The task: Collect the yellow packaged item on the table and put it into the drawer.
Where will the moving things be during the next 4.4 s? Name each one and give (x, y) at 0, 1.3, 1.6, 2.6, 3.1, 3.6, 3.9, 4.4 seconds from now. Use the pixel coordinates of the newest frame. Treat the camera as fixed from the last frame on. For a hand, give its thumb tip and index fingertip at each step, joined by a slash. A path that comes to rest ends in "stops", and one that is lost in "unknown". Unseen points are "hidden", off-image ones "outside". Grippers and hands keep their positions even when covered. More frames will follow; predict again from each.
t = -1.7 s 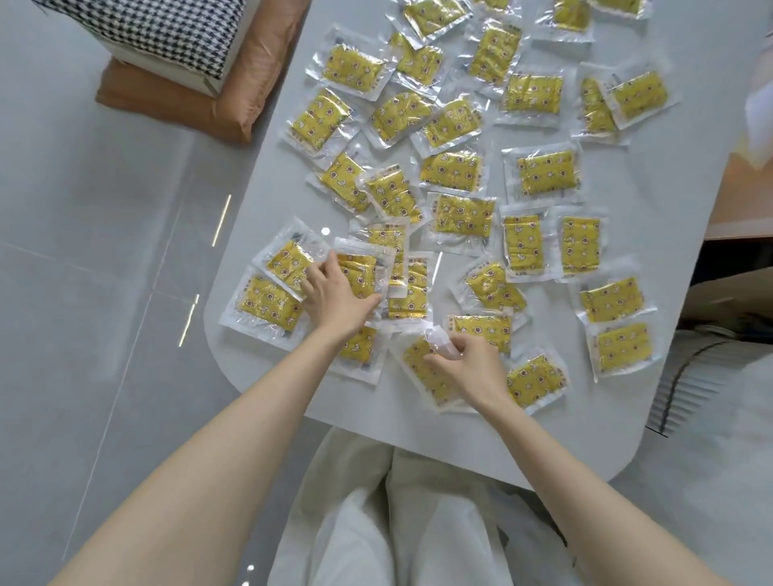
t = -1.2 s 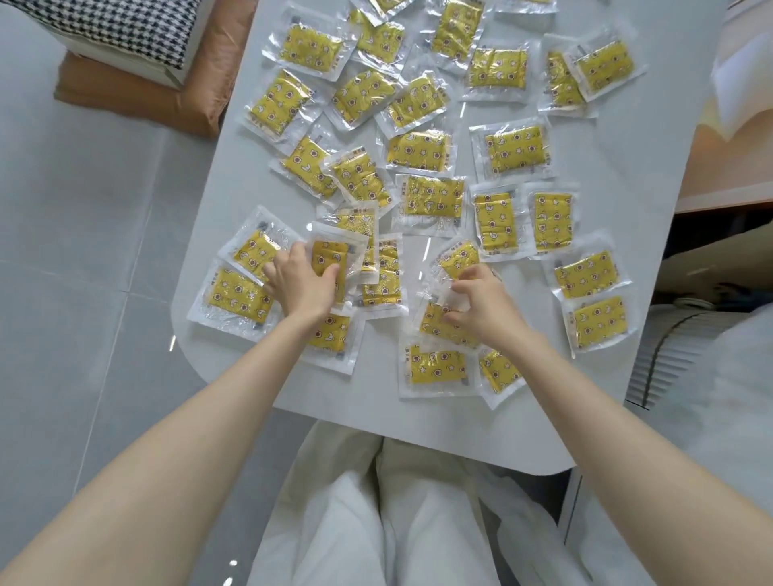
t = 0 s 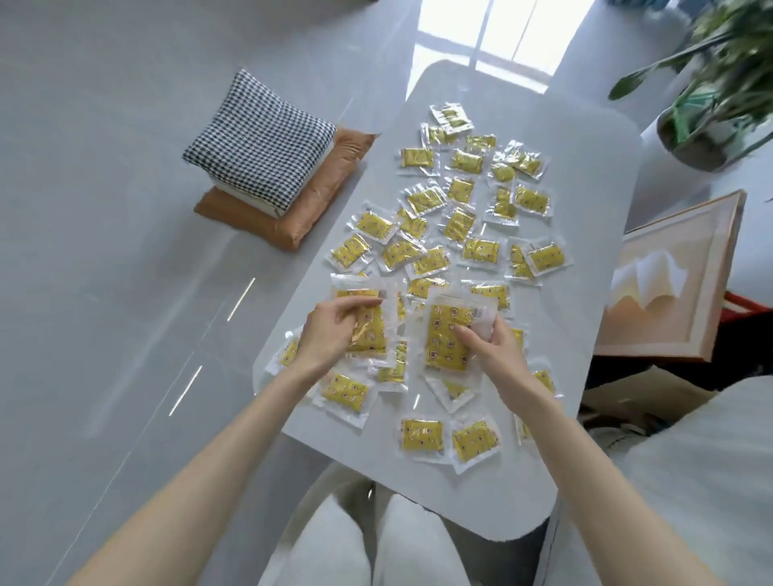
white drawer with wood-grain bottom: hidden (362, 226) (362, 226) (362, 226) (362, 226) (362, 226) (358, 225) (351, 210)
yellow packet in clear wrapper: (366, 324) outside outside (264, 29) (335, 140) (340, 170) (347, 176) (337, 168)
yellow packet in clear wrapper: (449, 336) outside outside (327, 111) (373, 179) (375, 187) (375, 186) (367, 178)
left hand: (356, 310)/(384, 296) outside outside (270, 21)/(273, 29) (339, 134)/(338, 152) (346, 177)/(341, 172) (352, 188)/(348, 180) (340, 178)/(336, 170)
right hand: (449, 320)/(470, 304) outside outside (320, 94)/(333, 119) (372, 164)/(381, 182) (373, 179)/(381, 184) (373, 176)/(380, 186) (363, 171)/(369, 176)

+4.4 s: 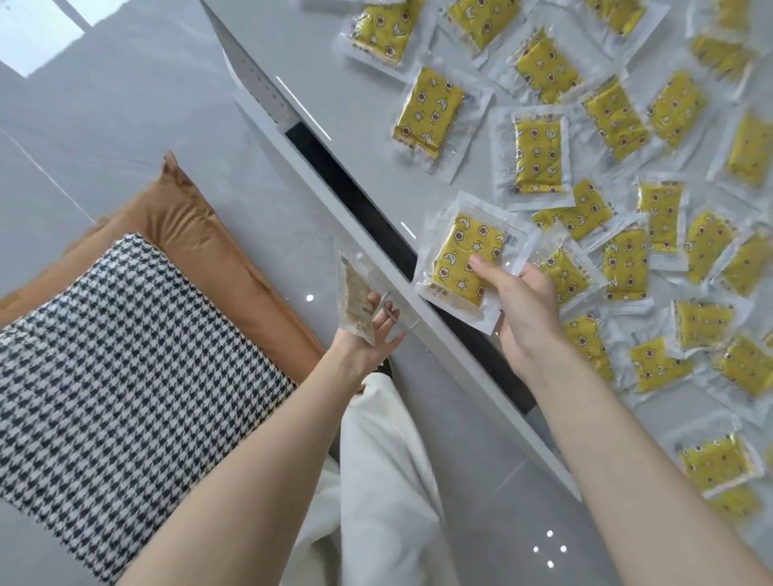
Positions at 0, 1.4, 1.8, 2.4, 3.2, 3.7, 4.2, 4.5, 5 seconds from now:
white drawer with wood-grain bottom: (405, 296) (372, 332) stops
yellow packet in clear wrapper: (355, 298) (397, 376) (426, 370) (430, 377) (457, 363) (462, 361) (469, 372) (469, 385) (469, 385)
yellow packet in clear wrapper: (469, 259) (469, 418) (462, 418) (457, 412) (499, 400) (501, 397) (502, 405) (498, 417) (498, 417)
left hand: (366, 297)/(374, 305) (396, 332)/(371, 359) (405, 348)/(402, 357) (402, 409)/(450, 359) (437, 375)/(474, 350) (426, 370)/(473, 353) (450, 390)/(478, 357) (448, 394)/(467, 367) (566, 526)/(599, 462)
right hand: (467, 261)/(472, 253) (468, 424)/(478, 419) (470, 429)/(496, 421) (455, 443)/(455, 389) (481, 438)/(491, 384) (484, 435)/(480, 386) (483, 438)/(482, 387) (485, 446)/(494, 406) outside/(650, 549)

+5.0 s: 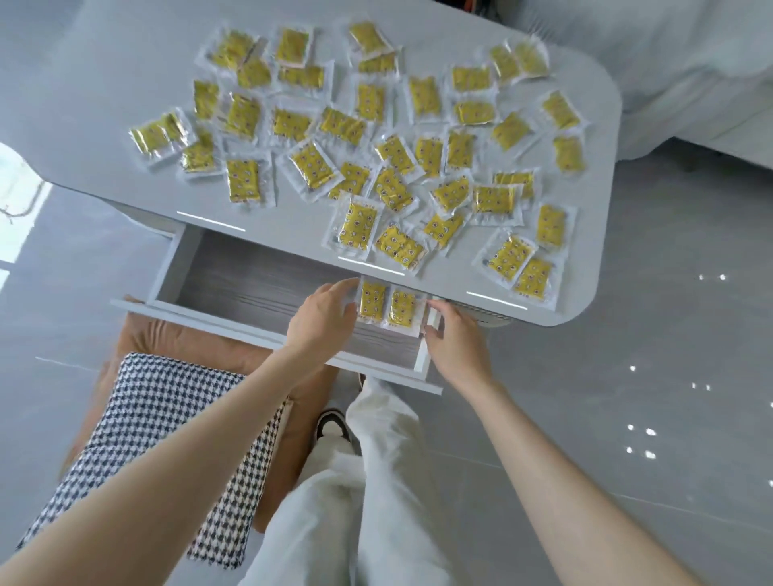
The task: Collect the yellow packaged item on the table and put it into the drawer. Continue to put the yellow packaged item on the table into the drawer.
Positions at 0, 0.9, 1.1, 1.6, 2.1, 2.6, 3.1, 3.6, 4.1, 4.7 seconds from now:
pair of yellow packets: (522, 267) (522, 267) (522, 267) (522, 267) (527, 266) (525, 264) (506, 249) (497, 228) (500, 230) (492, 340)
yellow packet in clear wrapper: (551, 225) (551, 225) (551, 225) (551, 225) (551, 225) (551, 225) (556, 224) (547, 227) (550, 256) (549, 311)
left hand: (351, 295)/(361, 268) (567, 290)/(544, 260) (561, 283)/(534, 256) (520, 263)/(497, 239) (520, 265)/(492, 226) (503, 258)/(501, 264) (513, 250)/(506, 254) (501, 230)/(494, 228) (507, 234)/(497, 233) (503, 346)/(487, 346)
right hand: (431, 323)/(429, 297) (665, 308)/(648, 283) (648, 291)/(636, 276) (551, 279)/(568, 275) (535, 273)/(553, 276) (538, 262)/(541, 272) (558, 233)/(561, 233) (539, 227)/(561, 222) (550, 250)/(575, 246) (568, 317)/(581, 296)

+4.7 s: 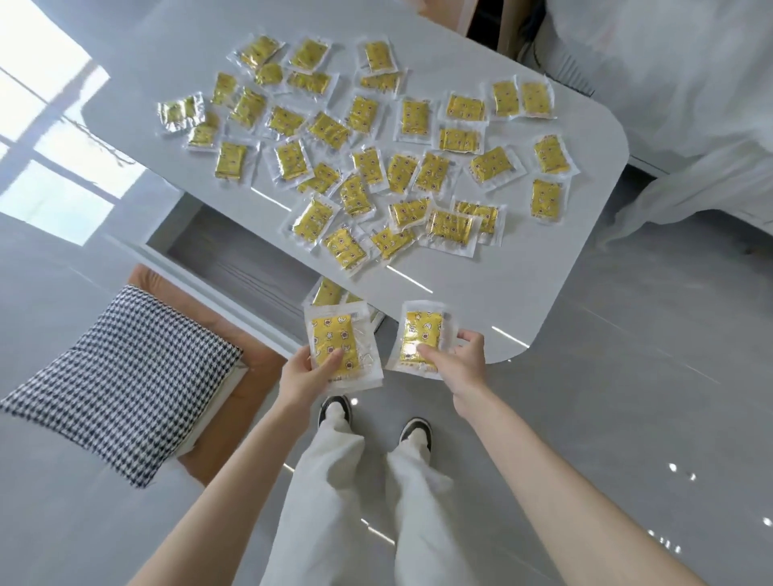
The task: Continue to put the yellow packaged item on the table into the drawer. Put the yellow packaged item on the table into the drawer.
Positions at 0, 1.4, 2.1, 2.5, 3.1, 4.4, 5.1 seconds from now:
pair of yellow packets: (336, 343) (286, 278) (284, 272) (284, 272) (284, 272) (284, 272) hidden
yellow packet in clear wrapper: (422, 337) (315, 295) (307, 290) (307, 290) (307, 290) (307, 290) hidden
left hand: (343, 351)/(339, 349) (286, 279)/(283, 272) (285, 285)/(269, 279) (277, 288)/(267, 281) (219, 273)/(236, 265) (739, 251)/(735, 234) (717, 42)/(701, 43)
right hand: (417, 344)/(451, 331) (316, 304)/(331, 308) (305, 307)/(306, 310) (308, 314)/(308, 315) (274, 307)/(273, 297) outside outside

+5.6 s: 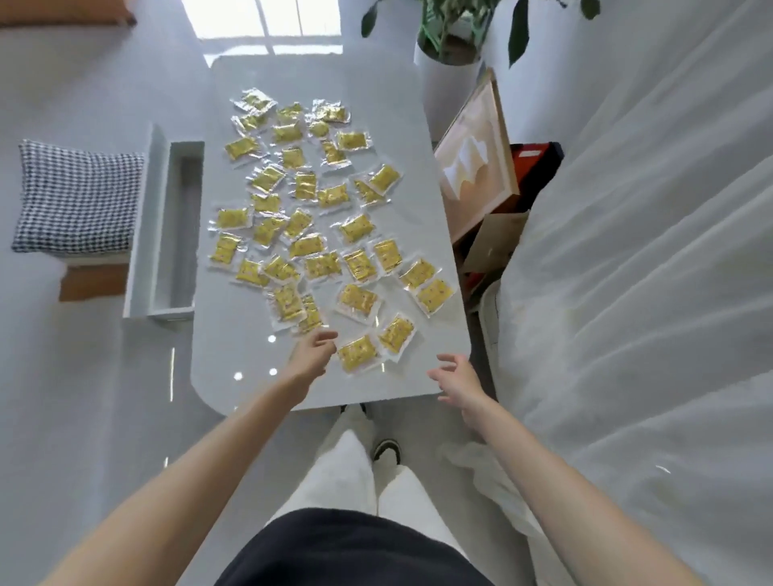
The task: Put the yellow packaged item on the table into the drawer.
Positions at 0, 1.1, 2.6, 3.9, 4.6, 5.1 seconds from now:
small stack of yellow packets: (356, 353) (359, 352) (364, 324) (17, 516) outside outside
yellow packet in clear wrapper: (396, 333) (392, 336) (405, 341) (161, 414) outside outside
left hand: (333, 347)/(339, 336) (362, 358)/(348, 333) (367, 332)/(357, 309) (36, 502)/(29, 490) outside outside
right hand: (431, 370)/(437, 357) (381, 327)/(402, 333) (402, 337)/(403, 333) (158, 417)/(153, 416) outside outside

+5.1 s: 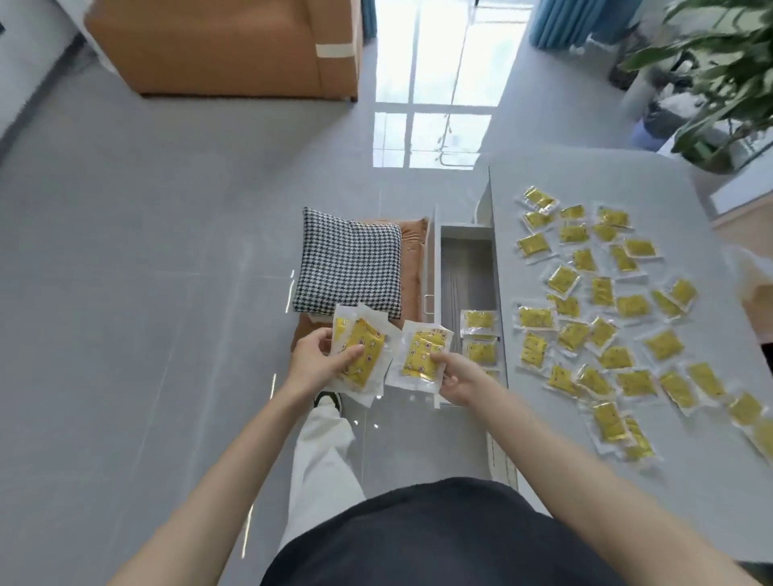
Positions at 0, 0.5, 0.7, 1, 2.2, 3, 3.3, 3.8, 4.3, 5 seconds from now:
small stack of yellow packets: (360, 352) (396, 262) (430, 256) (464, 258) (484, 295) (484, 288) stops
yellow packet in clear wrapper: (423, 355) (450, 343) (460, 339) (478, 328) (482, 326) (478, 318) (482, 281) (478, 269) stops
left hand: (364, 346)/(351, 338) (402, 268)/(399, 265) (434, 262)/(429, 263) (464, 263)/(457, 264) (481, 295)/(484, 283) (467, 284)/(466, 285) (466, 256)/(472, 262) (456, 256)/(458, 261) (462, 247)/(469, 252) (514, 296)/(520, 303)
right hand: (427, 361)/(422, 358) (446, 351)/(449, 352) (455, 351)/(456, 350) (471, 338)/(473, 338) (481, 328)/(481, 342) (474, 325)/(474, 327) (477, 291)/(479, 290) (472, 286)/(476, 287) (481, 271)/(485, 267) (539, 345)/(547, 342)

